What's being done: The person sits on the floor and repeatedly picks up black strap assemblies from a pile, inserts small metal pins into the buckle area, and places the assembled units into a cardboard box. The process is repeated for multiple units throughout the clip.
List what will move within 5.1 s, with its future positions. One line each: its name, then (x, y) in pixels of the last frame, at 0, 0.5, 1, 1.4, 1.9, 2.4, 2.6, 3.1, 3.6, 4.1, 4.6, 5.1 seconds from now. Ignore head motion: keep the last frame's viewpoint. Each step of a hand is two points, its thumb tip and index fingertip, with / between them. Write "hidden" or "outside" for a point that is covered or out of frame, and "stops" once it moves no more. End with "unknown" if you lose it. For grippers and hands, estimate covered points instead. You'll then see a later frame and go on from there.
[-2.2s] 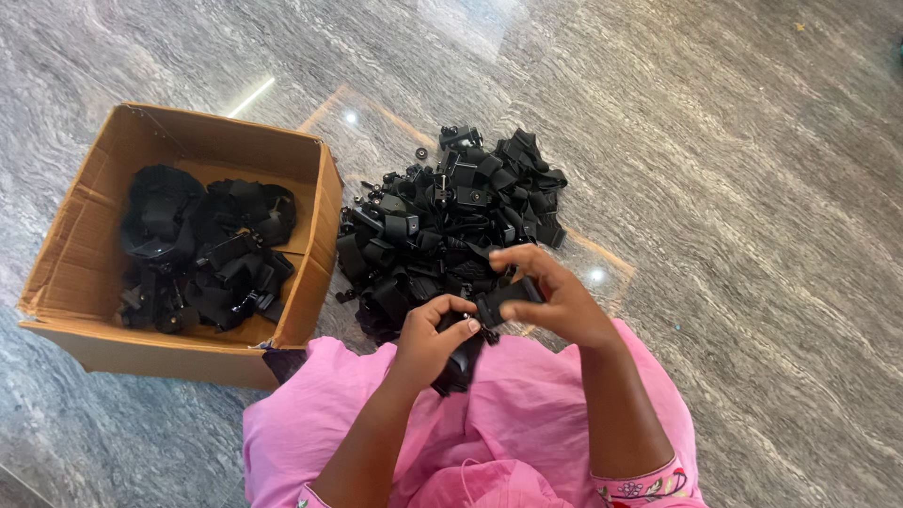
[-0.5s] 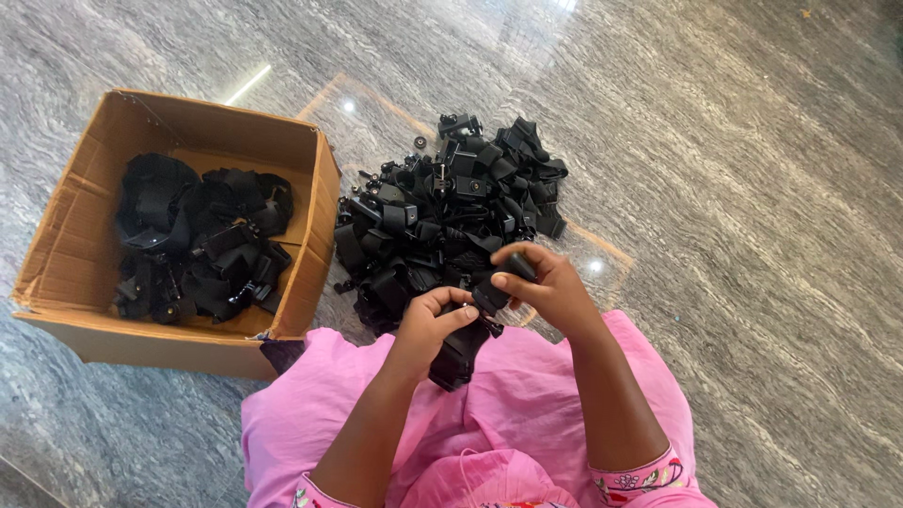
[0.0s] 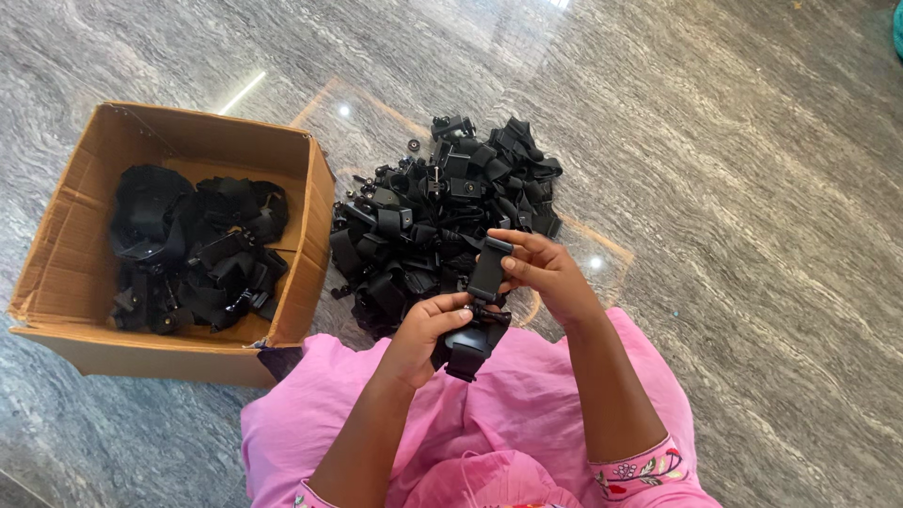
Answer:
black head strap with phone clamp: (477, 313) (477, 315) (478, 315) (478, 311) (471, 311) (472, 302) (473, 344) (484, 321) (491, 325) (479, 349) (481, 316) (474, 335)
left hand: (468, 314)/(487, 298) (468, 313)/(486, 297) (469, 314)/(487, 298) (470, 312)/(480, 292) (464, 304)/(469, 298) (463, 307)/(456, 296) (468, 330)/(476, 321) (478, 320)/(471, 310) (490, 319)/(482, 308) (466, 315)/(469, 312) (465, 314)/(457, 303) (478, 315)/(476, 312)
right hand: (504, 260)/(492, 234) (501, 263)/(490, 234) (502, 263)/(491, 234) (504, 261)/(494, 233) (504, 292)/(489, 246) (491, 286)/(512, 267) (522, 327)/(507, 295) (498, 279)/(502, 248) (530, 252)/(519, 249) (507, 304)/(499, 267) (492, 286)/(516, 271) (502, 301)/(503, 270)

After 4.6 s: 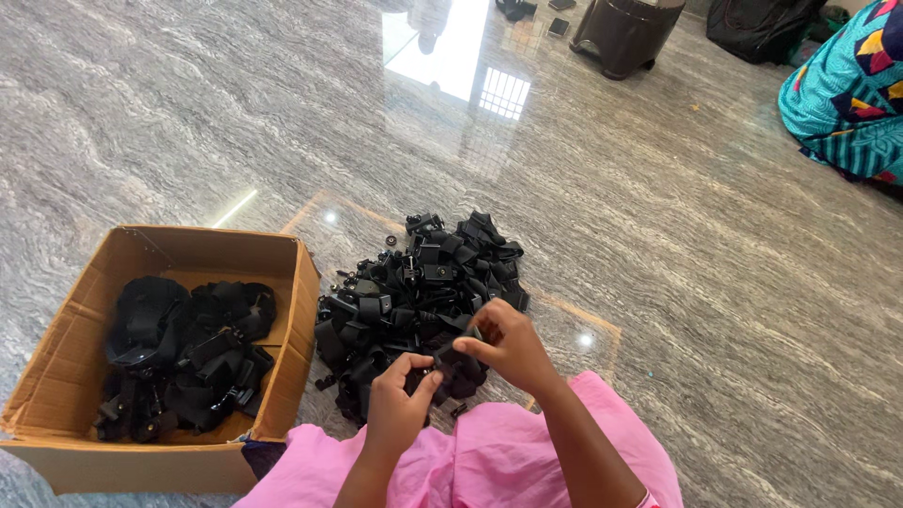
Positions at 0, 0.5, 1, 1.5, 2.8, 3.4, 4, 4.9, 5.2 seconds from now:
black head strap with phone clamp: (449, 377) (444, 395) (446, 396) (445, 370) (431, 362) (349, 346) (358, 356) (395, 352) (422, 372)
small black round nut: hidden hidden hidden hidden hidden hidden (460, 305) (438, 326) hidden
left hand: (435, 378)/(427, 368) (446, 376)/(445, 373) (442, 376)/(443, 372) (439, 374)/(433, 369) (421, 363)/(427, 355) (335, 333)/(335, 324) (334, 336)/(350, 329) (378, 336)/(403, 333) (423, 366)/(428, 346)
right hand: (454, 345)/(476, 331) (465, 359)/(465, 331) (479, 355)/(463, 331) (471, 343)/(470, 327) (478, 315)/(473, 290) (506, 353)/(505, 337) (473, 301)/(463, 299) (429, 335)/(423, 318) (434, 319)/(436, 325)

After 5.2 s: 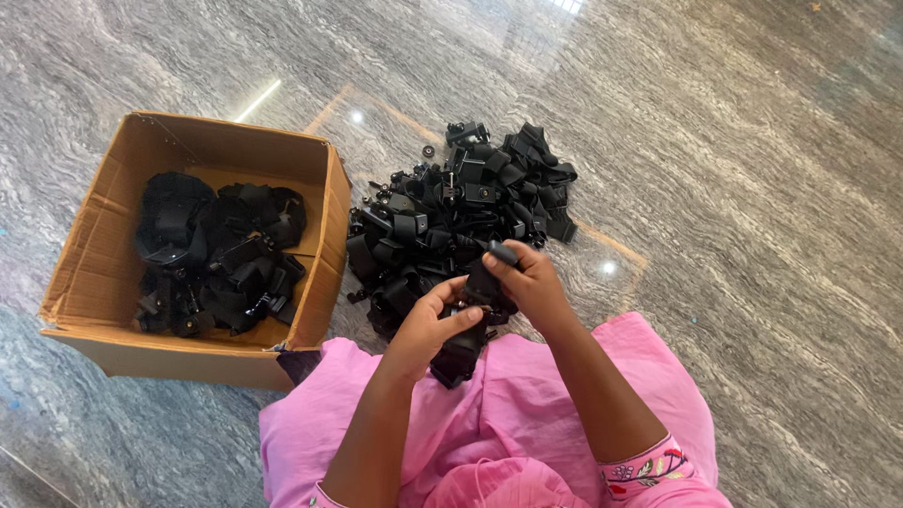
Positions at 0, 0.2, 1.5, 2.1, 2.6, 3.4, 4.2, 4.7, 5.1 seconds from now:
black head strap with phone clamp: (470, 313) (475, 313) (438, 289) (437, 286) (467, 277) (459, 293) (490, 270) (493, 258) (465, 294)
left hand: (472, 308)/(478, 287) (472, 310)/(480, 294) (435, 287)/(443, 277) (423, 279)/(435, 269) (464, 306)/(453, 265) (455, 334)/(445, 247) (431, 328)/(423, 255) (424, 320)/(425, 299) (473, 330)/(460, 283)
right hand: (487, 259)/(487, 264) (493, 257)/(498, 268) (495, 287)/(475, 252) (493, 257)/(499, 241) (480, 273)/(478, 264) (473, 281)/(481, 280) (549, 237)/(535, 230) (567, 240)/(553, 248) (516, 261)/(508, 278)

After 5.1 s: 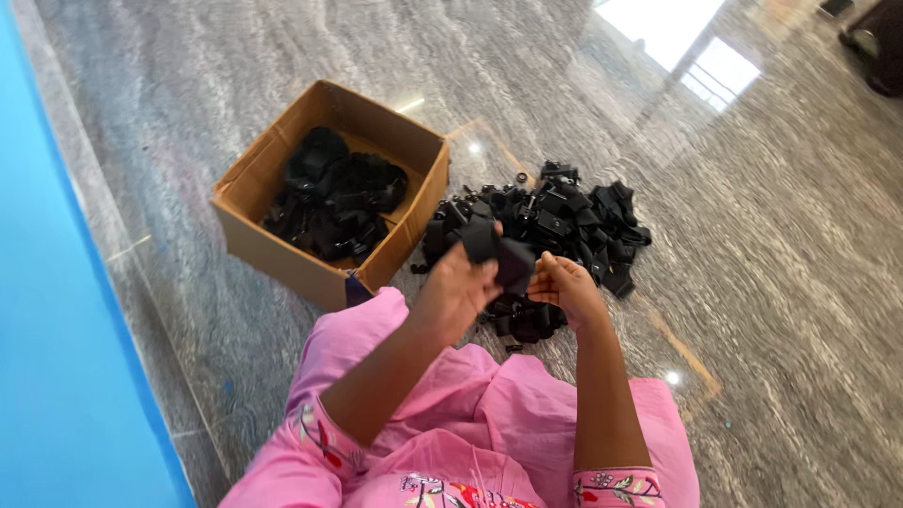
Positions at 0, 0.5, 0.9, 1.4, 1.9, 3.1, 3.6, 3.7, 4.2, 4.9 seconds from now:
black head strap with phone clamp: (497, 257) (337, 136) (329, 178) stops
black head strap with phone clamp: hidden hidden hidden hidden hidden hidden (524, 225) (524, 225) (509, 243) (507, 268)
left hand: (492, 266)/(494, 231) (303, 123)/(301, 107) (379, 245)/(376, 240) (459, 294)/(406, 286) (450, 264)/(442, 261) (472, 302)/(458, 290) (479, 289)/(467, 273) (480, 290)/(469, 271) (483, 271)/(471, 246) (487, 258)/(499, 261)
right hand: (549, 257)/(538, 271) (560, 258)/(553, 265) (575, 252)/(567, 258) (488, 374)/(474, 373) (530, 258)/(521, 248) (527, 292)/(517, 276) (525, 235)/(537, 221) (515, 228)/(533, 206) (520, 236)/(531, 229) (549, 263)/(561, 230)

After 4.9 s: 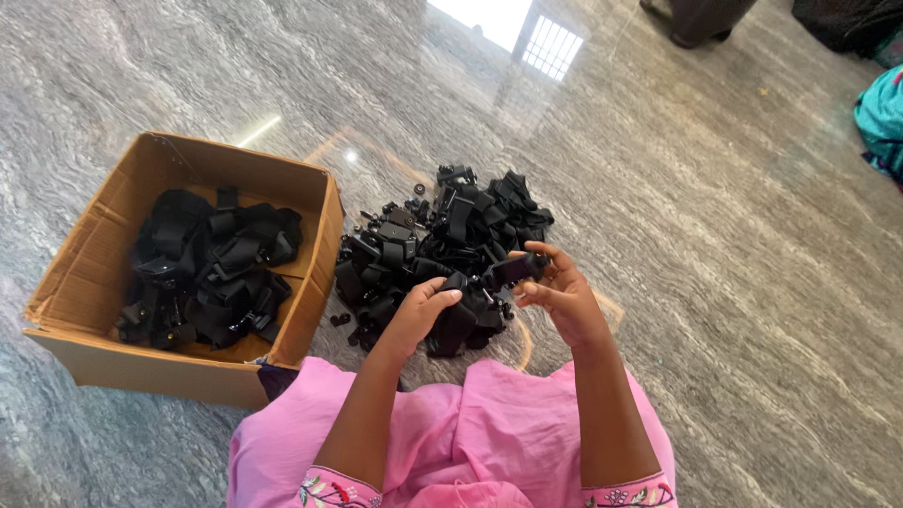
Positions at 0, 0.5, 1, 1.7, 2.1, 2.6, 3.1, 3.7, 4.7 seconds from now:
black head strap with phone clamp: (477, 296) (509, 297) (522, 272) (557, 281) (535, 279) (448, 298) (473, 319) (471, 315) (479, 316)
left hand: (456, 294)/(467, 292) (484, 326)/(491, 308) (450, 311)/(471, 259) (490, 334)/(477, 250) (470, 326)/(464, 244) (413, 311)/(451, 242) (454, 339)/(456, 261) (424, 299)/(431, 247) (477, 316)/(467, 265)
right hand: (528, 287)/(529, 247) (570, 239)/(558, 237) (608, 242)/(595, 237) (672, 240)/(660, 237) (648, 238)/(637, 233) (491, 290)/(485, 285) (507, 320)/(493, 287) (536, 328)/(514, 290) (514, 298)/(504, 289)

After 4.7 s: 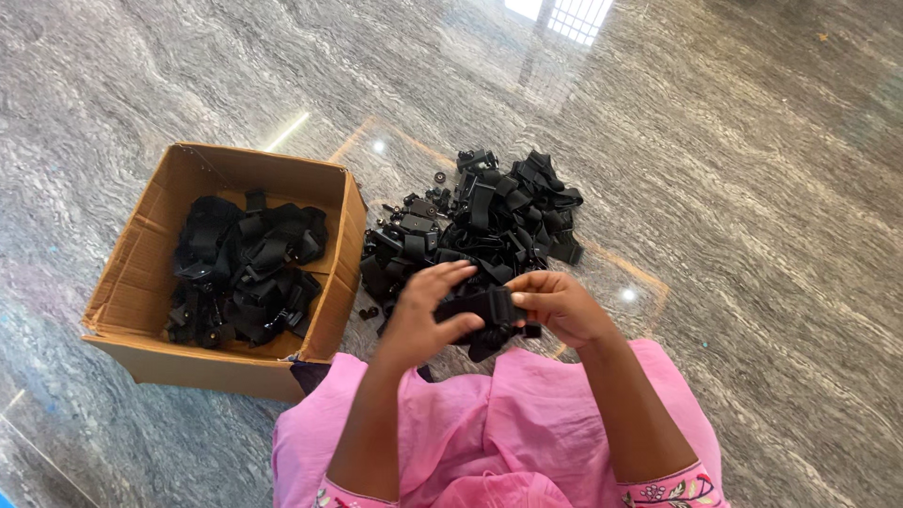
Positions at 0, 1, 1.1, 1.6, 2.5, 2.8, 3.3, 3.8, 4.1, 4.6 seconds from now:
black head strap with phone clamp: (483, 316) (501, 327) (479, 339) (448, 330) (515, 277) (519, 279) (538, 284) (518, 288) (487, 312) (464, 325)
left hand: (475, 319)/(463, 266) (475, 326)/(478, 303) (474, 314)/(485, 301) (402, 291)/(438, 253) (440, 314)/(432, 243) (463, 301)/(463, 258) (447, 300)/(455, 262) (468, 329)/(476, 273) (461, 322)/(463, 266) (463, 307)/(460, 267)
right hand: (517, 296)/(507, 287) (535, 287)/(550, 273) (510, 297)/(511, 285) (484, 365)/(448, 306) (625, 251)/(634, 225) (619, 228)/(618, 223) (670, 224)/(662, 223) (636, 220)/(631, 214) (536, 280)/(537, 271) (488, 347)/(476, 310)

